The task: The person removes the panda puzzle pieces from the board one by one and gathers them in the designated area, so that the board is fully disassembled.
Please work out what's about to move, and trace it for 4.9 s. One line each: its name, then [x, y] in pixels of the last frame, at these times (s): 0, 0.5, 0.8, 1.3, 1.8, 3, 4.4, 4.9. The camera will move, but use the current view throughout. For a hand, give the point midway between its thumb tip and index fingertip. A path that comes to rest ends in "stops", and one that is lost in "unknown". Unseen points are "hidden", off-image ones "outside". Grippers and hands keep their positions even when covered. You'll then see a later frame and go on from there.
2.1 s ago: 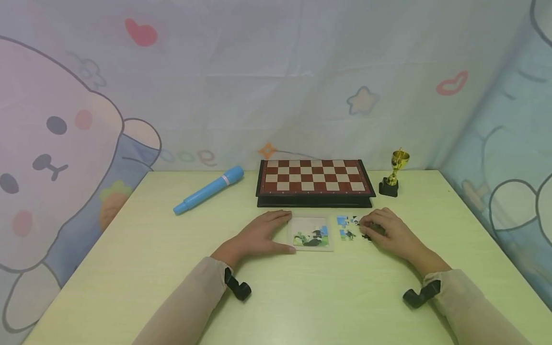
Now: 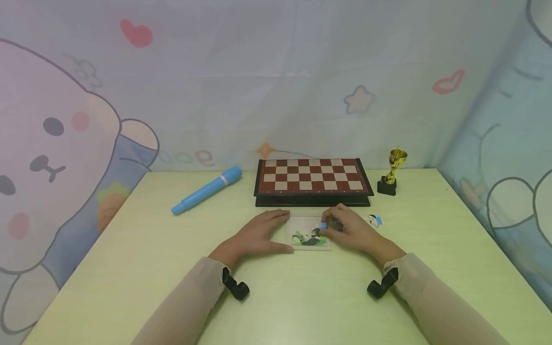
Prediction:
blue and black puzzle piece: [320, 229] [321, 227] [328, 222] [356, 220] [387, 228] [384, 236] stops
right hand: [316, 224] [318, 221] [325, 215] [351, 214] [378, 222] [375, 227] [293, 234] [294, 232]

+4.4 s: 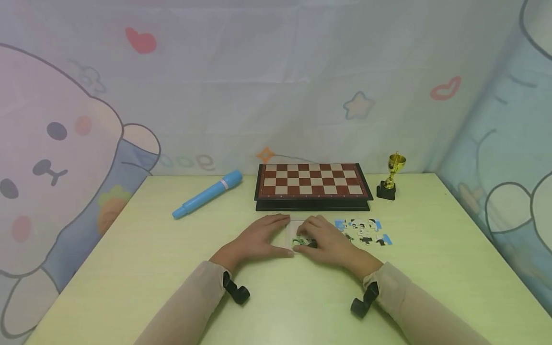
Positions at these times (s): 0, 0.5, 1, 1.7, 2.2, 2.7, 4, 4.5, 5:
green and white corner puzzle piece: [298, 241] [298, 241] [299, 240] [299, 241] [299, 241] [301, 242] [348, 257] stops
right hand: [294, 237] [294, 236] [292, 235] [293, 234] [293, 236] [295, 233] [340, 247] stops

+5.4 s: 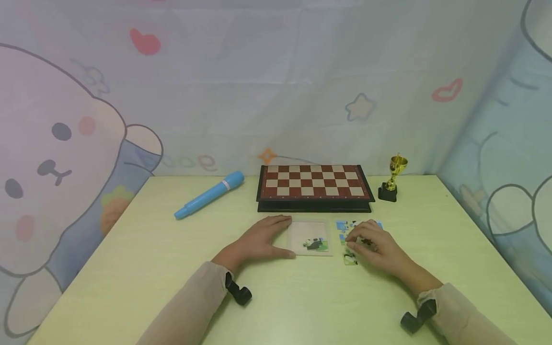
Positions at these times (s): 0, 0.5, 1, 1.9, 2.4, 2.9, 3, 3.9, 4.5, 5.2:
black panda body puzzle piece: [311, 244] [311, 244] [312, 244] [312, 244] [313, 242] [333, 239] [340, 239] [372, 256] stops
right hand: [342, 240] [317, 237] [307, 240] [308, 240] [310, 236] [325, 233] [332, 233] [367, 249] [366, 251] [363, 252]

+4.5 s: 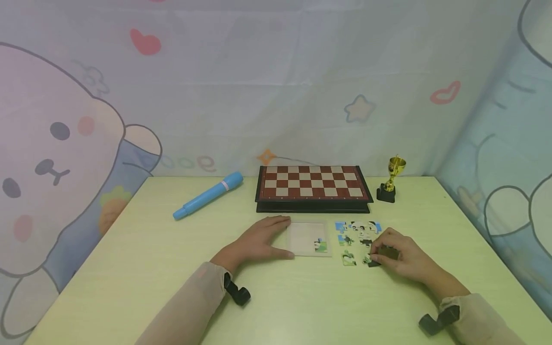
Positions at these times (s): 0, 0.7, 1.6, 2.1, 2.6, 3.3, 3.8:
right hand: [365, 251] [362, 252] [360, 245] [340, 242] [314, 242] stops

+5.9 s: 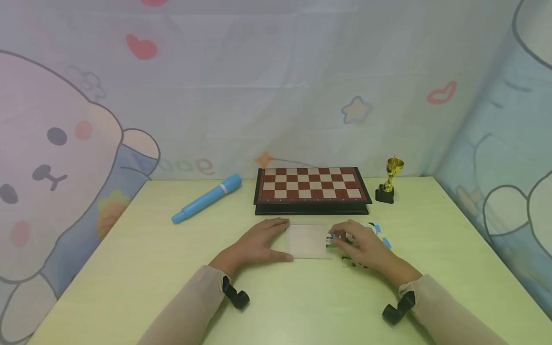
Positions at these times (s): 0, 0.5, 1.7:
green and blue corner puzzle piece: [333, 241] [379, 245] [395, 266]
right hand: [326, 235] [366, 239] [382, 254]

